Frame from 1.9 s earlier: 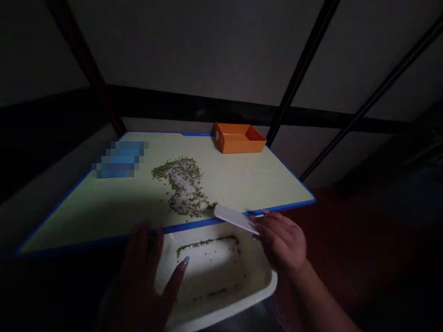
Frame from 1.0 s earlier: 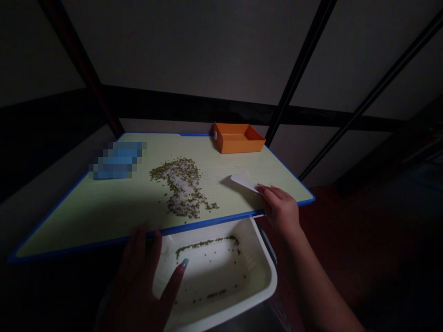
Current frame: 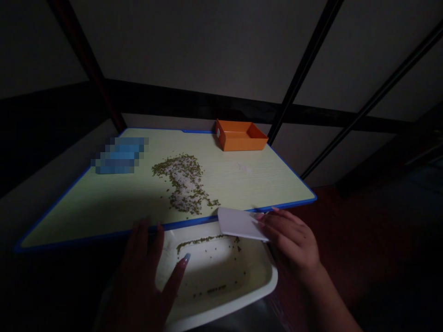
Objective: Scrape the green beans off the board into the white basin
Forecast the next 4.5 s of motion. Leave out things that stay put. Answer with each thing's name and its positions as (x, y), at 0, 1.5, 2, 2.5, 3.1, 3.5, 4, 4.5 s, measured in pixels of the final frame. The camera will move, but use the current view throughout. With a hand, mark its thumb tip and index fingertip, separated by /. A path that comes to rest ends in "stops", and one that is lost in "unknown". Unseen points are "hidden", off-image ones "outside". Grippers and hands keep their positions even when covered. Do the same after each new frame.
white plastic scraper: (241, 223) (229, 197) (231, 209) (248, 211) (249, 205) (257, 208) (261, 211) (261, 198)
right hand: (267, 235)/(257, 231) (251, 203)/(240, 203) (256, 212)/(244, 212) (278, 217)/(264, 216) (270, 207)/(260, 210) (274, 207)/(266, 212) (275, 210)/(268, 214) (281, 195)/(277, 200)

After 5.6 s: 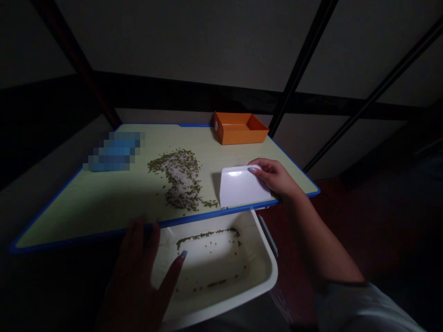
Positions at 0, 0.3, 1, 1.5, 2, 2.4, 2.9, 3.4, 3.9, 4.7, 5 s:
white plastic scraper: (244, 185) (246, 185) (246, 187) (243, 187) (235, 185) (247, 169) (248, 171) (247, 176) (250, 174) (250, 174) (247, 179)
right hand: (248, 170)/(247, 171) (252, 169)/(251, 171) (252, 170)/(250, 171) (251, 170)/(248, 171) (243, 171)/(242, 170) (261, 157)/(259, 159) (261, 158)/(259, 161) (259, 161)/(257, 163) (264, 159)/(263, 162) (266, 160)/(263, 162) (259, 164)/(258, 166)

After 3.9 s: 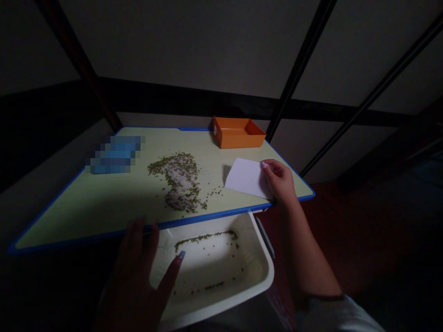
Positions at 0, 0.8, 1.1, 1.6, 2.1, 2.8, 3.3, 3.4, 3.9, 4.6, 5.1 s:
white plastic scraper: (248, 177) (247, 177) (245, 182) (241, 175) (239, 180) (246, 182) (244, 179) (243, 181) (245, 185) (244, 185) (243, 181)
right hand: (261, 163)/(260, 166) (263, 164)/(260, 165) (256, 168)/(256, 169) (254, 164)/(252, 163) (249, 166)/(247, 167) (256, 165)/(254, 169) stops

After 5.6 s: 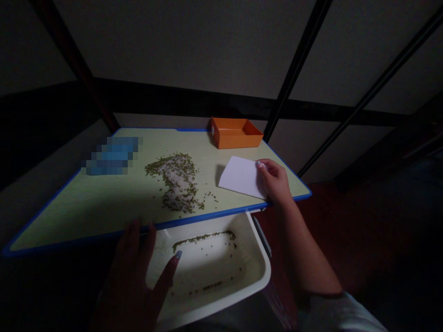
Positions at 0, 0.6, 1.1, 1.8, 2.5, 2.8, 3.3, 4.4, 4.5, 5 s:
white plastic scraper: (242, 176) (244, 174) (255, 168) (242, 174) (236, 177) (237, 179) (237, 182) (235, 189) (236, 180) (233, 179)
right hand: (257, 163)/(256, 166) (258, 162)/(255, 163) (276, 159)/(272, 160) (256, 162)/(254, 163) (245, 163)/(244, 165) (246, 164)/(245, 166) (244, 166)/(243, 168) (241, 172)/(240, 174) (247, 166)/(246, 168) (244, 166)/(243, 168)

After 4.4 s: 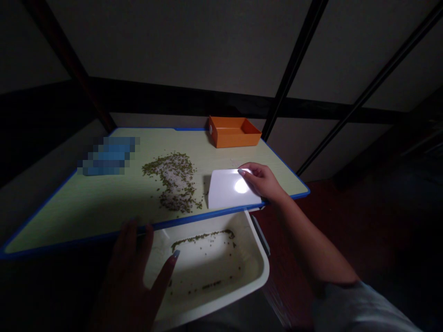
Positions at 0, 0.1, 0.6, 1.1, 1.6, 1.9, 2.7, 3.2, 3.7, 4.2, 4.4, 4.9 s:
white plastic scraper: (233, 188) (234, 179) (231, 179) (233, 178) (234, 182) (236, 179) (232, 180) (234, 183) (230, 183) (237, 180) (245, 170) (238, 182)
right hand: (239, 171)/(238, 173) (245, 165)/(244, 167) (241, 165)/(241, 167) (245, 164)/(243, 167) (244, 167)/(243, 169) (246, 164)/(246, 167) (243, 166)/(241, 167) (244, 166)/(242, 169) (241, 168)/(239, 169) (249, 165)/(246, 165) (263, 160)/(258, 160) (248, 166)/(247, 169)

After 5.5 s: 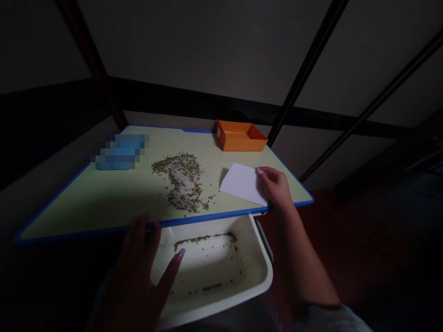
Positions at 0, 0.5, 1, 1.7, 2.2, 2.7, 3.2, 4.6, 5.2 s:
white plastic scraper: (244, 184) (241, 186) (236, 187) (234, 188) (231, 188) (229, 190) (227, 191) (227, 189) (225, 193)
right hand: (255, 170)/(253, 172) (252, 172)/(250, 174) (247, 173)/(243, 173) (243, 173)/(239, 174) (240, 173)/(236, 174) (238, 175)/(234, 175) (236, 176)/(232, 176) (238, 174)/(233, 173) (234, 177)/(229, 176)

